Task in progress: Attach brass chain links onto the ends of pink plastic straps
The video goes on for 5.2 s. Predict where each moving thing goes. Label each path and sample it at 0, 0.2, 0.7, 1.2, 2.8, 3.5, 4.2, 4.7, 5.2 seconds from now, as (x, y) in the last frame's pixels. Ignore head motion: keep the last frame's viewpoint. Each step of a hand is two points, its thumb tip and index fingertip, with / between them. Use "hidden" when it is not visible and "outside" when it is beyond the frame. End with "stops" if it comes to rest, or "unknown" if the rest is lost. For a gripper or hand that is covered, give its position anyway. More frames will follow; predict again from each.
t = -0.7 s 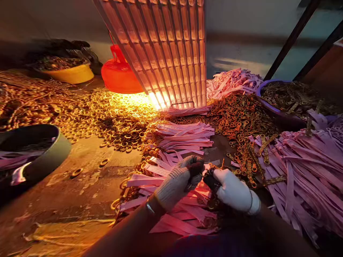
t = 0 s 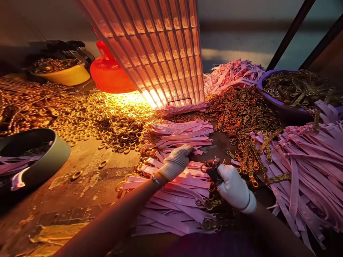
pink plastic strap: (185, 148) (165, 156) (165, 162) (169, 160) hidden hidden hidden hidden hidden
brass chain link piece: hidden hidden hidden hidden (252, 170) (236, 190) (214, 208) (219, 188) (218, 179)
left hand: (193, 153)/(194, 155) (185, 156)/(185, 163) (187, 176)/(184, 185) (184, 178)/(187, 184) (184, 176)/(192, 170) (195, 183)/(194, 184) (212, 191)/(210, 194) (214, 148)/(216, 152) unknown

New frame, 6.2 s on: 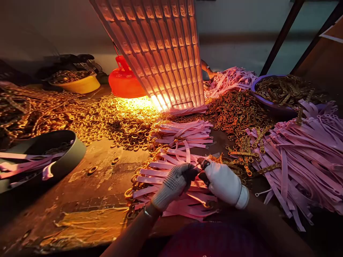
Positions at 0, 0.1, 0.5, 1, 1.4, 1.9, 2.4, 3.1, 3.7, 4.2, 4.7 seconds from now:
pink plastic strap: (188, 152) (187, 154) (186, 154) (187, 162) hidden hidden hidden hidden hidden hidden hidden
pink plastic strap: hidden hidden hidden hidden hidden hidden hidden (184, 144) (175, 151) (175, 155) (178, 153)
brass chain link piece: (203, 171) (202, 173) (205, 179) (222, 167) hidden hidden hidden hidden hidden hidden hidden
brass chain link piece: hidden hidden hidden hidden (226, 162) (208, 186) (207, 186) (215, 184) (206, 178) (204, 177) (208, 177)
left hand: (199, 169)/(196, 179) (199, 171)/(197, 180) (201, 176)/(202, 181) (167, 160)/(170, 161) (198, 164)/(203, 163) (204, 168)/(203, 175) (208, 171)/(203, 173) (212, 143)/(213, 142) (198, 160)/(194, 168) (199, 167)/(197, 175) (199, 165)/(199, 172)
right hand: (210, 174)/(206, 171) (210, 174)/(206, 172) (207, 179)/(206, 178) (227, 170)/(226, 167) (232, 167)/(225, 161) (215, 178)/(207, 168) (209, 182)/(212, 181) (226, 174)/(216, 161) (209, 169)/(204, 166) (211, 172)/(207, 171) (208, 169)/(204, 163)

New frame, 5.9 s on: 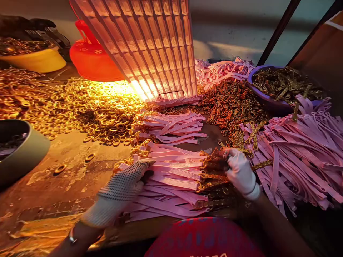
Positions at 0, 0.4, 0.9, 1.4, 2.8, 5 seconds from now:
brass chain link piece: hidden (226, 146) (195, 175) (194, 185) hidden hidden
left hand: (147, 175)/(154, 168) (165, 148)/(182, 157) (171, 148)/(192, 153) (192, 176)/(193, 172) (204, 147)/(203, 146) unknown
right hand: (225, 163)/(220, 159) (232, 152)/(230, 153) (200, 171)/(189, 158) (195, 175)/(187, 160) (215, 171)/(206, 165) (254, 144)/(248, 147)

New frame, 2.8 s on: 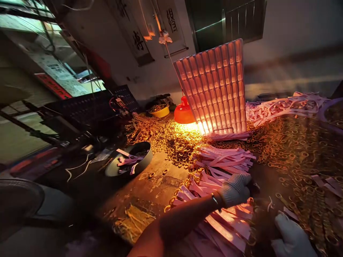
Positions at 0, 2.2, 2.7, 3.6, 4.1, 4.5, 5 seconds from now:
pink plastic strap: hidden hidden hidden (226, 177) (226, 177) (221, 173) (216, 178)
brass chain link piece: hidden (342, 212) (312, 236) (251, 235) (259, 219) (252, 215) (244, 210)
right hand: (275, 239)/(261, 221) outside (319, 222)/(295, 198) (262, 240)/(256, 241) (267, 224)/(266, 229) unknown

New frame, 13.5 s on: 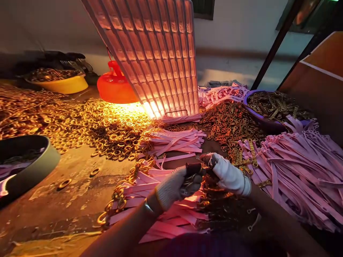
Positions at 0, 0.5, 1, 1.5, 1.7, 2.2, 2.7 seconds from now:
brass chain link piece: (209, 173) (204, 173) (201, 171) (195, 172) (194, 173) (209, 161) (206, 175)
left hand: (201, 167)/(200, 174) (201, 170)/(197, 180) (189, 161)/(193, 167) (189, 171)/(192, 172) (189, 171)/(192, 173) (176, 152)/(179, 154) (189, 163)/(192, 156)
right hand: (210, 175)/(199, 159) (207, 178)/(197, 164) (203, 171)/(207, 169) (197, 172)/(201, 172) (196, 174)/(202, 174) (210, 161)/(204, 156) (212, 177)/(203, 165)

